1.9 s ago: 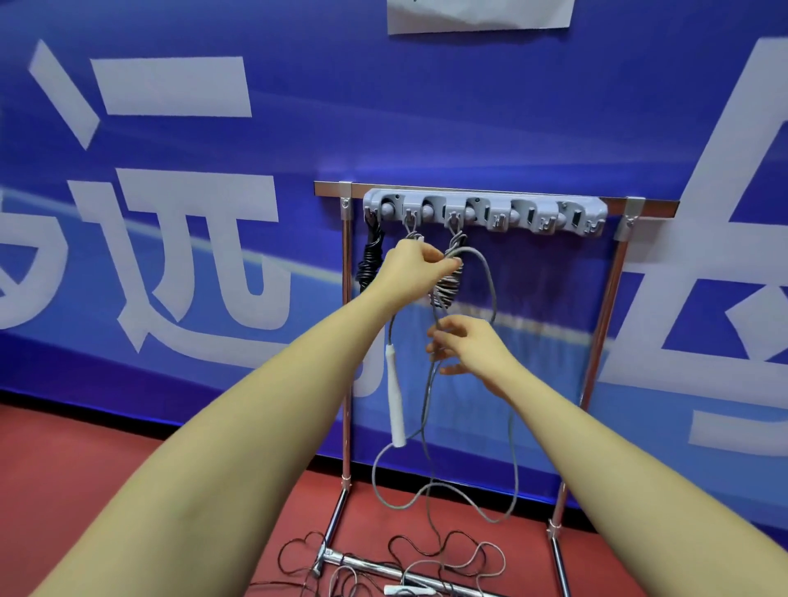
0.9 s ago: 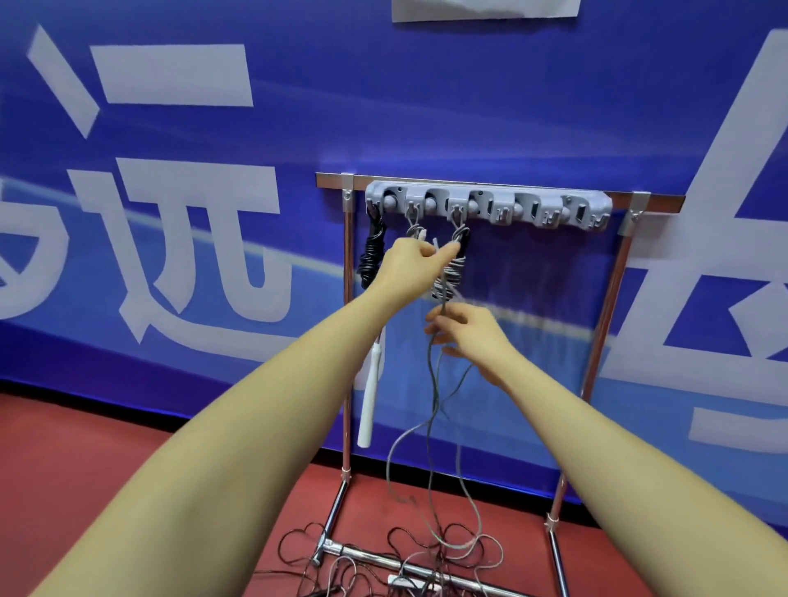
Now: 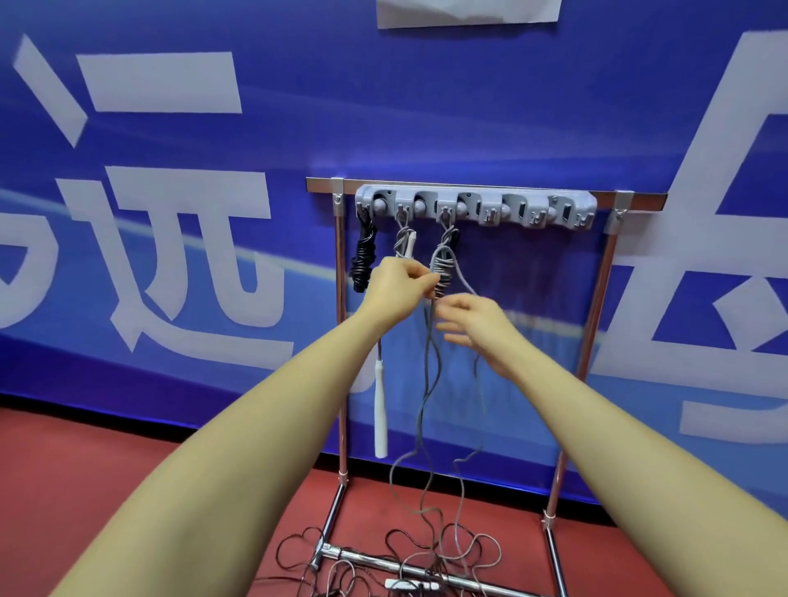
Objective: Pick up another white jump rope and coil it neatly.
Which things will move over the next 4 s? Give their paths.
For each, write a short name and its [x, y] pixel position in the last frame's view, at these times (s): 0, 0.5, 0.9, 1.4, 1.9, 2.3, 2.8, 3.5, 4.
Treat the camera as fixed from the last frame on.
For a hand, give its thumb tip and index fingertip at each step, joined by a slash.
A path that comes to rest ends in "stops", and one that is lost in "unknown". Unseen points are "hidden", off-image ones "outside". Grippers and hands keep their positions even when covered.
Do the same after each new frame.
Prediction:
white-handled jump rope with gray cord: [380, 406] [372, 427] [390, 431] [352, 399] [375, 433] [359, 419] [379, 450] [380, 418] [382, 425]
left hand: [433, 273]/[434, 288] [418, 308]/[423, 297] [432, 320]/[426, 334] [422, 259]/[421, 282] [426, 311]/[419, 331] [422, 273]/[418, 302] [425, 343]/[428, 348] [414, 281]/[422, 292] [427, 315]/[433, 325]
right hand: [437, 310]/[433, 307] [443, 283]/[434, 290] [478, 243]/[468, 242] [424, 325]/[419, 332] [468, 240]/[460, 244] [424, 318]/[421, 314] [455, 271]/[445, 272] [428, 321]/[422, 321] [463, 267]/[460, 275]

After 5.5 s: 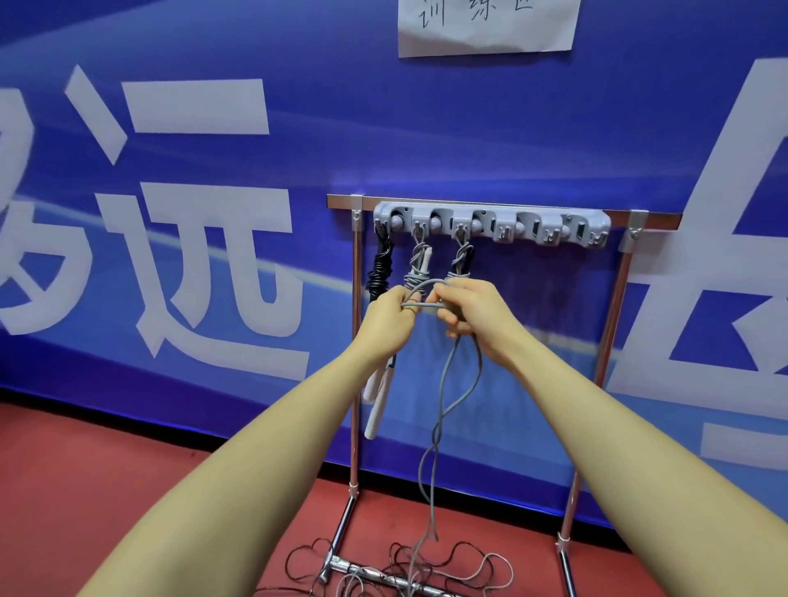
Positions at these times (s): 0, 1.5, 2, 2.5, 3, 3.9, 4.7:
white-handled jump rope with gray cord: [380, 394] [409, 384] [413, 358] [380, 372] [408, 316] [436, 331] [437, 316]
left hand: [410, 300]/[413, 312] [413, 292]/[406, 313] [411, 278]/[396, 307] [402, 303]/[391, 321] [410, 304]/[406, 329] [427, 277]/[423, 285] [408, 269]/[392, 279]
right hand: [437, 287]/[430, 302] [447, 270]/[432, 292] [414, 338]/[417, 337] [418, 280]/[419, 296] [448, 296]/[452, 302] [461, 300]/[455, 335] [483, 295]/[476, 320]

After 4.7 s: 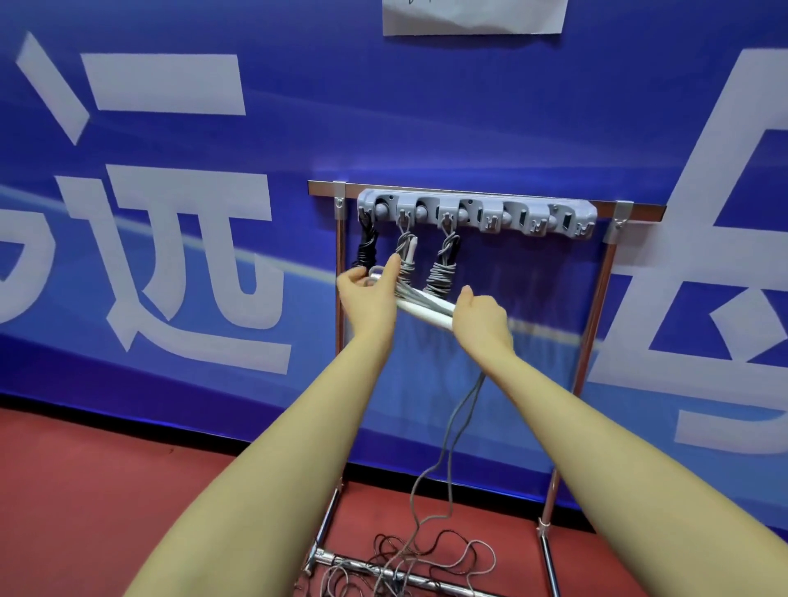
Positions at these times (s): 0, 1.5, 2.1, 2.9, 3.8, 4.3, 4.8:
white-handled jump rope with gray cord: [422, 308] [419, 292] [423, 340] [425, 295] [435, 361] [436, 281] [425, 340]
left hand: [393, 260]/[376, 270] [400, 300]/[392, 292] [379, 325]/[396, 315] [392, 311]/[394, 294] [383, 337]/[408, 336] [398, 299]/[403, 279] [380, 325]/[395, 320]
right hand: [470, 286]/[463, 313] [452, 314]/[449, 323] [447, 303]/[452, 298] [446, 336]/[449, 342] [442, 317]/[450, 325] [447, 321]/[444, 343] [447, 316]/[435, 303]

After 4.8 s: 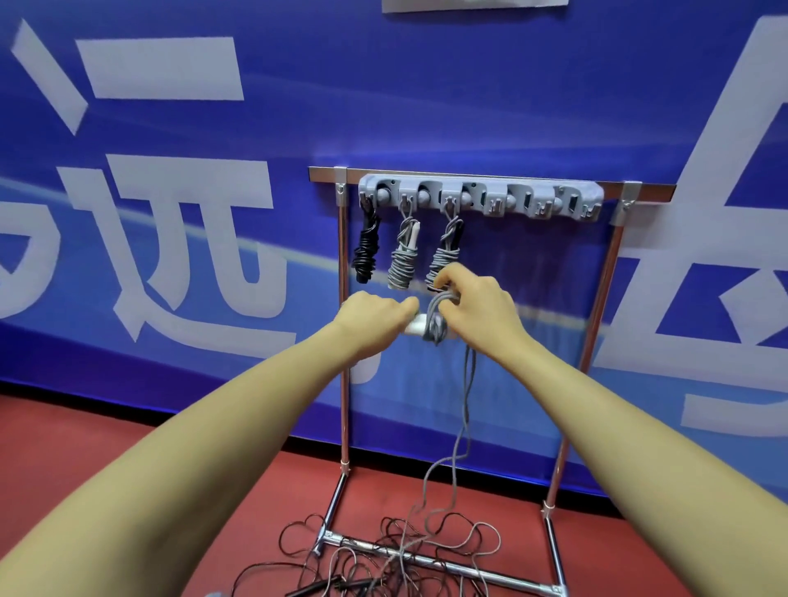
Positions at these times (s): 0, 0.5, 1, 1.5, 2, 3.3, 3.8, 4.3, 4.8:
white-handled jump rope with gray cord: [428, 325] [438, 303] [418, 282] [432, 358] [434, 307] [423, 367] [429, 268] [416, 321] [416, 336]
left hand: [383, 310]/[398, 305] [405, 293]/[411, 288] [375, 306]/[383, 287] [389, 341]/[399, 339] [408, 306]/[406, 299] [378, 343]/[387, 349] [414, 288]/[405, 287] [375, 322]/[385, 309] [369, 317]/[376, 317]
right hand: [450, 300]/[438, 287] [447, 299]/[453, 304] [437, 324]/[448, 342] [433, 314]/[437, 309] [446, 314]/[451, 323] [421, 294]/[466, 304] [433, 304]/[451, 321] [436, 320]/[443, 323] [433, 307]/[437, 328]

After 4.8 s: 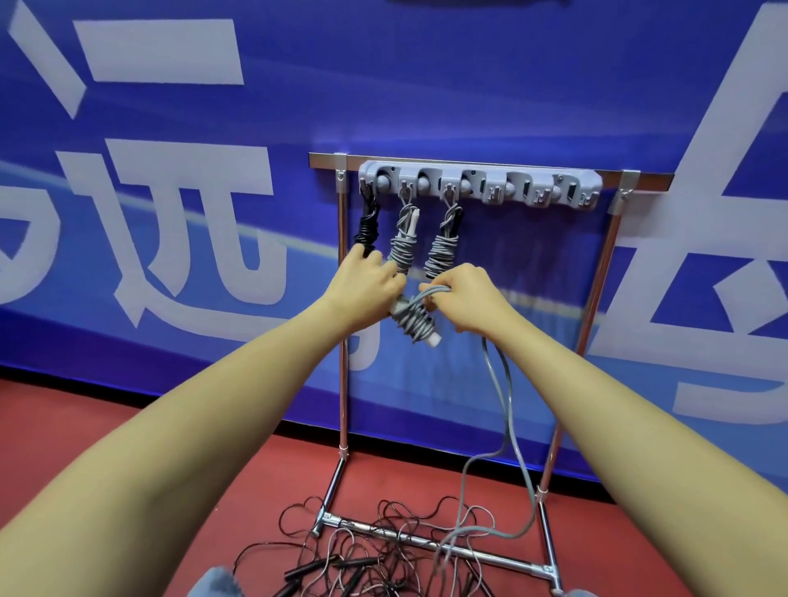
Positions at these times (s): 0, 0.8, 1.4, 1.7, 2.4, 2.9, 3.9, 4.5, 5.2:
white-handled jump rope with gray cord: [414, 320] [433, 236] [412, 295] [415, 305] [440, 279] [425, 261] [434, 325] [429, 238] [412, 327]
left hand: [368, 302]/[374, 301] [423, 261]/[410, 253] [379, 295]/[383, 296] [378, 276]/[378, 277] [431, 272]/[414, 267] [392, 280]/[384, 272] [417, 281]/[401, 296] [396, 264]/[387, 239] [352, 304]/[368, 308]
right hand: [430, 292]/[434, 312] [439, 273]/[452, 288] [436, 292]/[431, 288] [434, 287]/[430, 289] [451, 278]/[454, 290] [440, 288]/[447, 298] [435, 279]/[455, 294] [421, 282]/[449, 299] [401, 306]/[420, 304]

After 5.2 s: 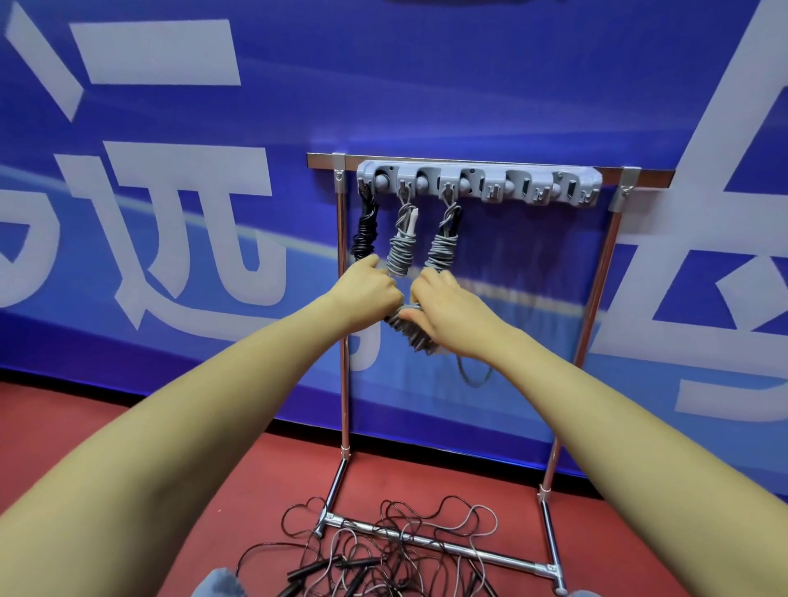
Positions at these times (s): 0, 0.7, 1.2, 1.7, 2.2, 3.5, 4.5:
white-handled jump rope with gray cord: [411, 327] [420, 318] [416, 246] [415, 323] [416, 325] [409, 292] [426, 273]
left hand: [352, 305]/[367, 309] [408, 294]/[398, 285] [395, 272]/[379, 261] [380, 296]/[384, 298] [364, 304]/[392, 276] [408, 320]/[404, 285] [420, 303]/[410, 252]
right hand: [400, 307]/[419, 304] [425, 289]/[436, 299] [420, 293]/[438, 300] [413, 304]/[429, 297] [410, 302]/[430, 316] [433, 299]/[433, 305] [428, 285]/[443, 283]

